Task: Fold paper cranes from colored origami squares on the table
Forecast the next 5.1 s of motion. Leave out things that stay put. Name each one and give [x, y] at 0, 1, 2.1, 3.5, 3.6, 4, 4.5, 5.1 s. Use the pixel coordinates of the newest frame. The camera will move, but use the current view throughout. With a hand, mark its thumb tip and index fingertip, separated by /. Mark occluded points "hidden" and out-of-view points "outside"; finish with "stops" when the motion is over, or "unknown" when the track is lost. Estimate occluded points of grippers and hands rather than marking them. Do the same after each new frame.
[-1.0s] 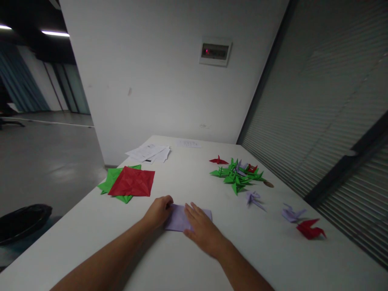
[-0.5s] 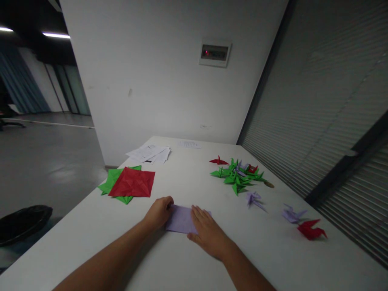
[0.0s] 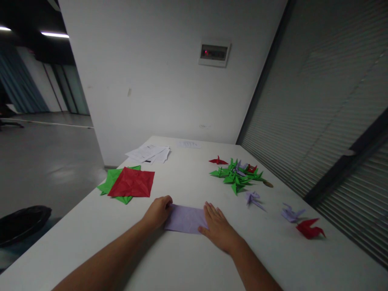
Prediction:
lavender origami paper square: [187, 219] [186, 219] [185, 220] [185, 221] [185, 222] [195, 206] [187, 209] [189, 206]
left hand: [169, 208]/[172, 207] [169, 206]/[172, 204] [171, 205]/[173, 202] [177, 203]/[174, 203] [176, 200]/[174, 202] [178, 204]/[177, 191] [188, 212]/[187, 197] [175, 202]/[174, 202]
right hand: [197, 227]/[202, 207] [192, 236]/[193, 206] [191, 240]/[191, 205] [198, 223]/[192, 219] [198, 221]/[193, 217] [201, 211]/[200, 203] [195, 212]/[195, 202] [204, 205]/[203, 204]

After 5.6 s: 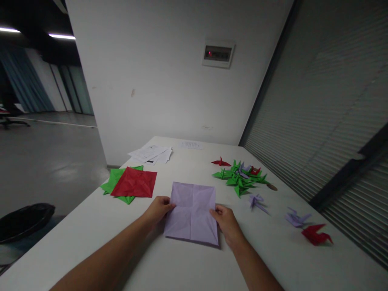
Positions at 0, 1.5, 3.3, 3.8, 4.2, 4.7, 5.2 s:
left hand: [178, 205]/[173, 209] [173, 198]/[175, 198] unknown
right hand: [207, 209]/[209, 212] [213, 205]/[212, 204] [207, 223]/[202, 216] [207, 223]/[203, 218] stops

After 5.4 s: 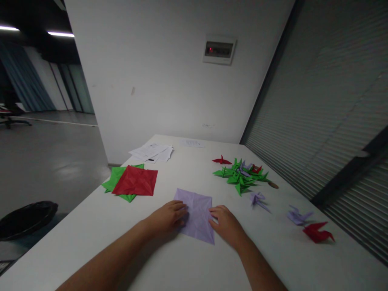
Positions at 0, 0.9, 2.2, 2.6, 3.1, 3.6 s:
lavender origami paper square: [192, 213] [195, 216] [197, 216] [193, 221] [185, 216] [185, 216]
left hand: [182, 223]/[190, 214] [183, 234]/[194, 224] [189, 241]/[199, 225] [189, 242]/[198, 220] [175, 217]/[182, 220] [185, 223]/[195, 216]
right hand: [211, 220]/[206, 215] [212, 210]/[213, 200] [204, 221]/[202, 205] [196, 229]/[194, 205] [193, 230]/[187, 213] [187, 251]/[181, 223]

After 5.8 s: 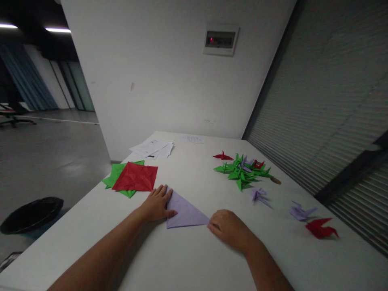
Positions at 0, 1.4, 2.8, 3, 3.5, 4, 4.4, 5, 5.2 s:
lavender origami paper square: [183, 213] [192, 208] [193, 212] stops
left hand: [176, 214]/[173, 189] [185, 226]/[194, 218] unknown
right hand: [209, 225]/[211, 229] [204, 209]/[210, 194] [204, 221]/[202, 209] [206, 219]/[205, 216] [210, 214]/[211, 203] [211, 215]/[212, 208] [211, 216]/[211, 203] [216, 212]/[216, 212] [217, 211]/[213, 213]

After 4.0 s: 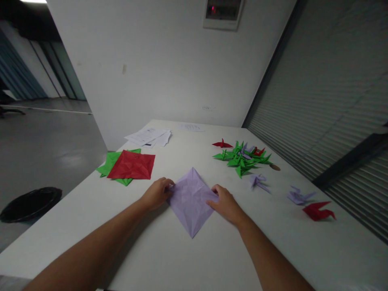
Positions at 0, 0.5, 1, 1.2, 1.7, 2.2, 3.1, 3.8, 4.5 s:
lavender origami paper square: [193, 200] [194, 201] [192, 199] [192, 199] [190, 200] [189, 202] [186, 208] stops
left hand: [168, 193]/[175, 187] [167, 194]/[175, 182] [165, 192]/[170, 188] [164, 191]/[167, 189] [163, 188]/[168, 189] [161, 188]/[167, 190] [169, 195]/[174, 193] [162, 191]/[170, 194] [175, 198]/[183, 198]
right hand: [209, 201]/[211, 194] [210, 202]/[210, 189] [215, 198]/[214, 198] [215, 197]/[212, 198] [214, 197]/[210, 201] [211, 199]/[212, 203] [210, 206]/[200, 198] [210, 203]/[203, 206] [211, 204]/[204, 209]

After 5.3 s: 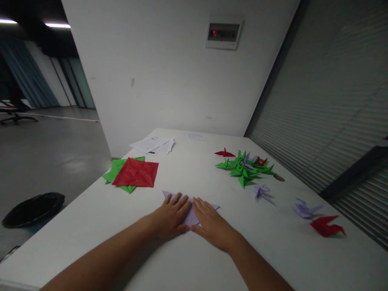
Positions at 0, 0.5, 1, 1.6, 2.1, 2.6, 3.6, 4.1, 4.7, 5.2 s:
lavender origami paper square: [190, 212] [188, 212] [188, 212] [188, 219] [196, 213] [199, 218] [196, 208] [196, 204] stops
left hand: [188, 230]/[193, 203] [185, 228]/[184, 198] [178, 216]/[172, 191] [179, 215]/[176, 187] [184, 216]/[185, 202] [181, 225]/[189, 208] [175, 202]/[175, 188] [175, 197]/[171, 192] [174, 190]/[167, 187] [173, 192]/[167, 187]
right hand: [191, 228]/[190, 203] [197, 228]/[196, 203] [206, 224]/[208, 201] [203, 215]/[197, 211] [204, 209]/[207, 198] [217, 205]/[218, 199] [218, 200]/[220, 203] [219, 200]/[222, 202] [219, 198]/[222, 195] [218, 199]/[221, 197]

